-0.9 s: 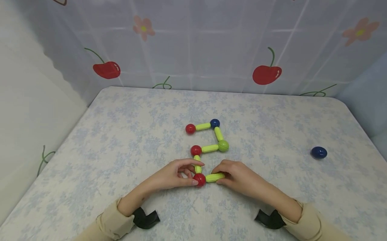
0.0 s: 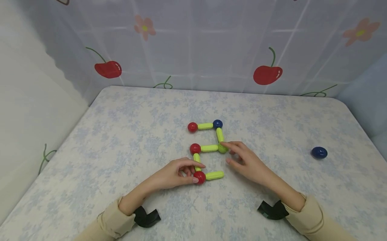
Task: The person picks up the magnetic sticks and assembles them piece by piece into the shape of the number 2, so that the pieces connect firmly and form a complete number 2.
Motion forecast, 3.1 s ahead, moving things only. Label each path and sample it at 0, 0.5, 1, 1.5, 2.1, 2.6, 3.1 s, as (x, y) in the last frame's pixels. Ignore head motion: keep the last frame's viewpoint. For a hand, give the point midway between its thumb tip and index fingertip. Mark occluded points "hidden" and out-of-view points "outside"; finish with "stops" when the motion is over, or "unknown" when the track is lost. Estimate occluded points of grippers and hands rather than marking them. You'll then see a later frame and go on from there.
dark blue magnetic ball: (319, 153) (319, 153) (320, 154) (320, 155) (254, 160) (231, 168) (229, 171)
right hand: (225, 151) (227, 150) (297, 139) (315, 155) (253, 159) (231, 168) (229, 171)

